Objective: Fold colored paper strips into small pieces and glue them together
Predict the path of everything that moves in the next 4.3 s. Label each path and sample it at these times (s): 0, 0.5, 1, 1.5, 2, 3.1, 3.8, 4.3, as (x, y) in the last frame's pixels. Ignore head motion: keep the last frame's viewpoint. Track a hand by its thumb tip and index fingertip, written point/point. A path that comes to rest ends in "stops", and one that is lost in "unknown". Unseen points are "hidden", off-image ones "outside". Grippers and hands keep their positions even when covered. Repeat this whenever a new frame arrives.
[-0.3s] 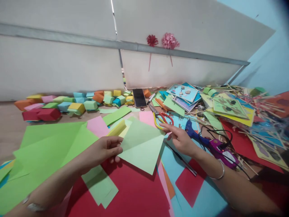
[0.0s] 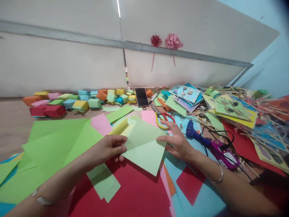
pale green square paper: (145, 145) (141, 170) (140, 182) (143, 181) (143, 181) (147, 147) (147, 166) (154, 163)
left hand: (131, 147)/(131, 145) (136, 146)/(132, 150) (146, 159)/(144, 169) (147, 163)/(146, 168) (146, 162)/(146, 169) (134, 152)/(132, 160) (119, 174)/(127, 177) (139, 171)/(143, 163)
right hand: (163, 141)/(157, 138) (158, 175)/(153, 181) (150, 167)/(159, 169) (150, 167)/(158, 166) (150, 167)/(155, 166) (153, 131)/(154, 134) (145, 150)/(147, 153) (145, 149)/(147, 151)

